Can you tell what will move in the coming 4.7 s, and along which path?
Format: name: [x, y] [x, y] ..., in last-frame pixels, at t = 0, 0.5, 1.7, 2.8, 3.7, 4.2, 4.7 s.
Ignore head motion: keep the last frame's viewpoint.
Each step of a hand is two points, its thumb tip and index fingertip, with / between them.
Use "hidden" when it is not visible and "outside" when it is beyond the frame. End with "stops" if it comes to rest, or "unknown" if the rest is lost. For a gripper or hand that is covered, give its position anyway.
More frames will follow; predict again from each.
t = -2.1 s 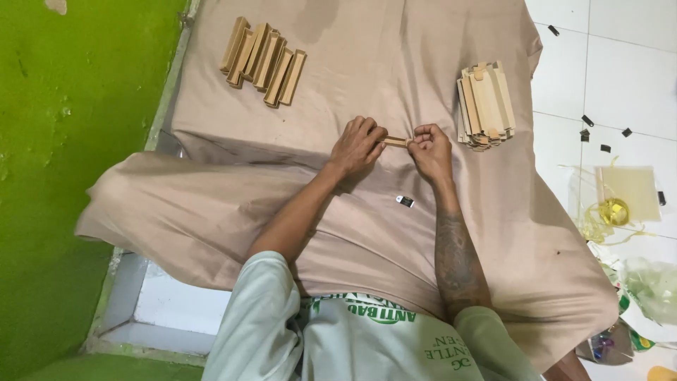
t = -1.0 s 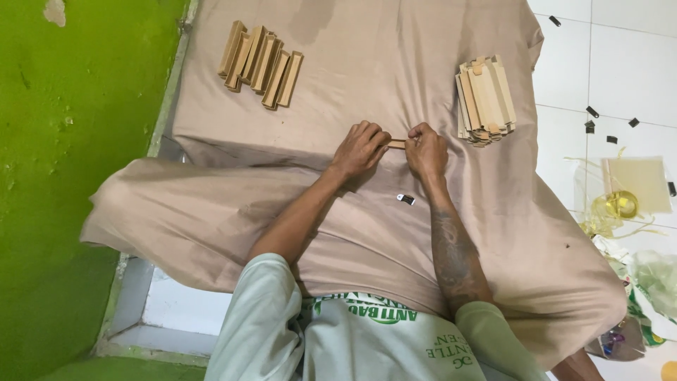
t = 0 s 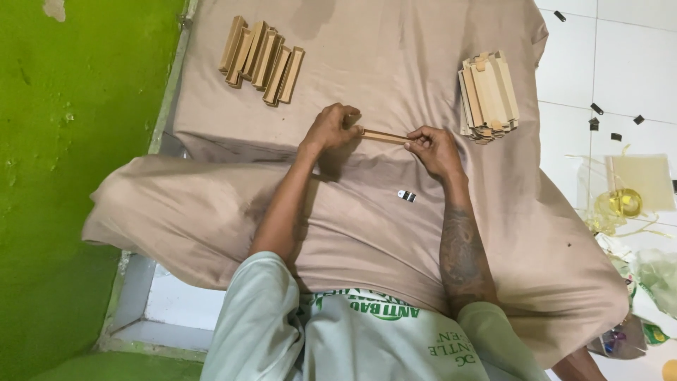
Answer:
narrow folded cardboard tray: [385, 137] [385, 137] [376, 139] [302, 76] stops
left hand: [357, 130]/[357, 114] [358, 131]/[359, 132] [358, 136]/[355, 131] [331, 110]/[307, 95] [358, 123]/[343, 106] [364, 125]/[349, 107] [366, 123]/[353, 105]
right hand: [407, 148]/[407, 137] [406, 148]/[406, 138] [403, 153]/[403, 140] [405, 145]/[408, 132] [465, 122]/[475, 113] [482, 122]/[482, 118] [472, 127]/[487, 119]

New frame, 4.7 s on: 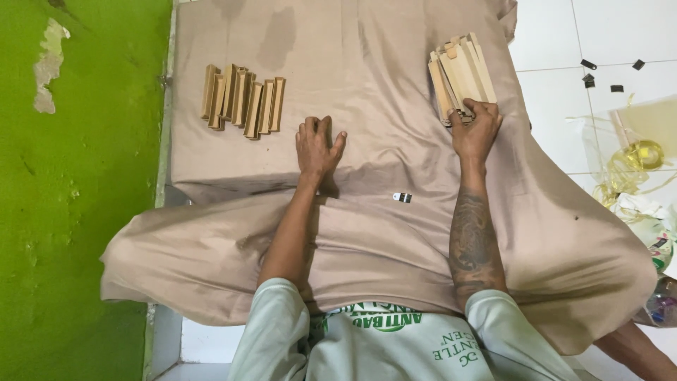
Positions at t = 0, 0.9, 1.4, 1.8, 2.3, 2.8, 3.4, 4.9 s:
creased cardboard box blank: [467, 74] [363, 127] [359, 125] [359, 123] [358, 125] [358, 128] stops
left hand: [345, 134]/[329, 120] [348, 146]/[352, 120] [353, 150]/[344, 136] [343, 137]/[333, 132] [320, 138]/[324, 129] [330, 138]/[323, 127] [331, 140]/[325, 127] [335, 140]/[333, 131]
right hand: [452, 114]/[465, 102] [376, 150]/[378, 141] [388, 134]/[394, 125] [391, 133]/[392, 126] [395, 127]/[393, 126] [388, 132]/[393, 127] [386, 135]/[390, 122] [394, 133]/[385, 125]

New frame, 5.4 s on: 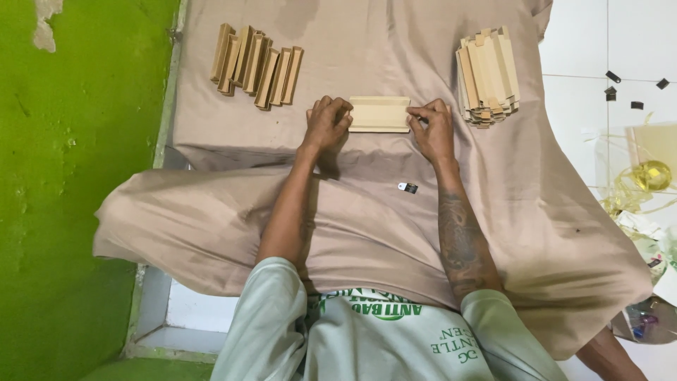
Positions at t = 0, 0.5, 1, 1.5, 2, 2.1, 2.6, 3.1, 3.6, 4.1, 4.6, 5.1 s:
left hand: [350, 120]/[350, 110] [349, 121]/[350, 110] [351, 115]/[351, 112] [344, 127]/[350, 117] [341, 122]/[348, 112] [340, 122]/[347, 110] [353, 128]/[352, 124] [371, 128]/[352, 119] [356, 127]/[357, 123] [376, 133]/[377, 127] [370, 148]/[360, 134] [359, 132]/[360, 123]
right hand: [410, 119]/[407, 110] [408, 121]/[405, 111] [405, 118]/[405, 114] [409, 126]/[405, 120] [412, 141]/[407, 126] [410, 145]/[406, 126] [401, 134]/[405, 123] [384, 131]/[408, 125] [404, 129]/[398, 122] [384, 136]/[380, 130] [397, 148]/[398, 131] [410, 126]/[409, 125]

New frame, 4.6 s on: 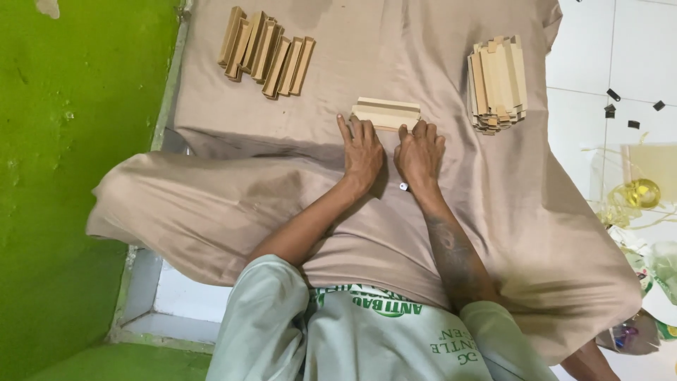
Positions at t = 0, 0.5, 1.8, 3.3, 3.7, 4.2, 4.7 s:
creased cardboard box blank: [386, 114] [390, 115] [385, 111] [389, 129] [387, 123] stops
left hand: [375, 145]/[367, 131] [365, 128]/[367, 120] [377, 120]/[353, 109] [376, 130]/[387, 118] [370, 120]/[369, 115] [370, 120]/[368, 120] [371, 123]/[363, 123]
right hand: [403, 148]/[405, 131] [418, 126]/[417, 125] [394, 121]/[429, 113] [409, 141]/[403, 115] [400, 137]/[400, 126] [404, 127]/[401, 123] [397, 127]/[400, 125]

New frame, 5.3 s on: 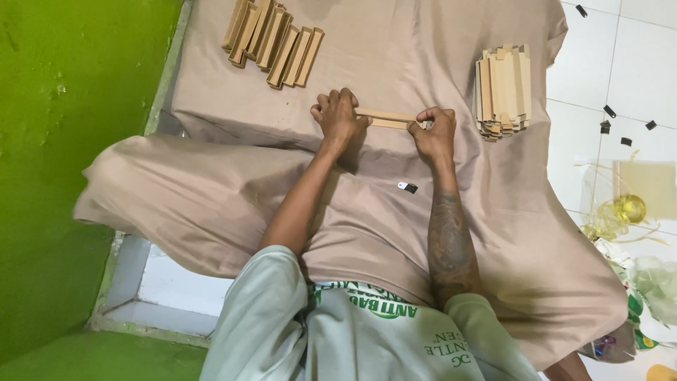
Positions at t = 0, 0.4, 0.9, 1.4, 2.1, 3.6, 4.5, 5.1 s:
creased cardboard box blank: [386, 119] [387, 118] [386, 118] [386, 119] [355, 94] [393, 103] [390, 104] [384, 110]
left hand: [366, 121]/[354, 107] [373, 122]/[354, 107] [357, 121]/[350, 104] [361, 127]/[362, 116] [370, 137]/[369, 131] [378, 137]/[378, 117] [380, 144]/[387, 126] [384, 144]/[374, 126]
right hand: [409, 126]/[420, 121] [397, 129]/[427, 118] [410, 124]/[427, 114] [410, 131]/[413, 119] [383, 139]/[375, 114] [382, 135]/[384, 127] [401, 131]/[394, 127] [402, 142]/[393, 123]

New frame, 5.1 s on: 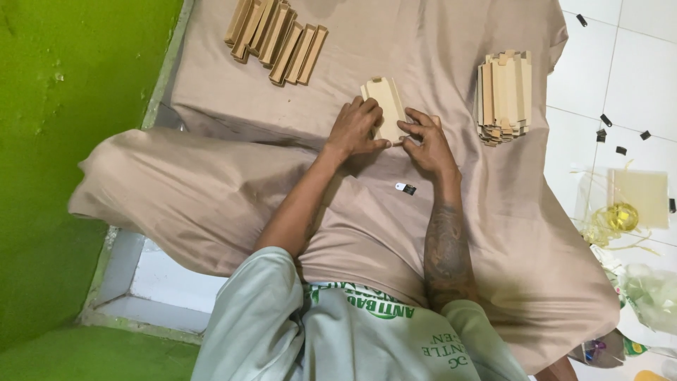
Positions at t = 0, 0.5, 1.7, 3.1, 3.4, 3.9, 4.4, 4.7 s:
creased cardboard box blank: [386, 110] [386, 109] [393, 139] [392, 139] [391, 141] [393, 142] [390, 113] [391, 112]
left hand: [385, 145]/[376, 126] [386, 139]/[381, 118] [389, 143]/[391, 112] [389, 147]/[388, 100] [389, 147]/[393, 113] [389, 149]/[394, 113] [383, 121]/[382, 101] [386, 138]/[387, 107]
right hand: [403, 143]/[396, 124] [399, 132]/[397, 123] [404, 140]/[405, 110] [404, 128]/[402, 116] [403, 127]/[400, 109] [403, 131]/[395, 121] [396, 156]/[393, 133] [393, 146]/[397, 135]

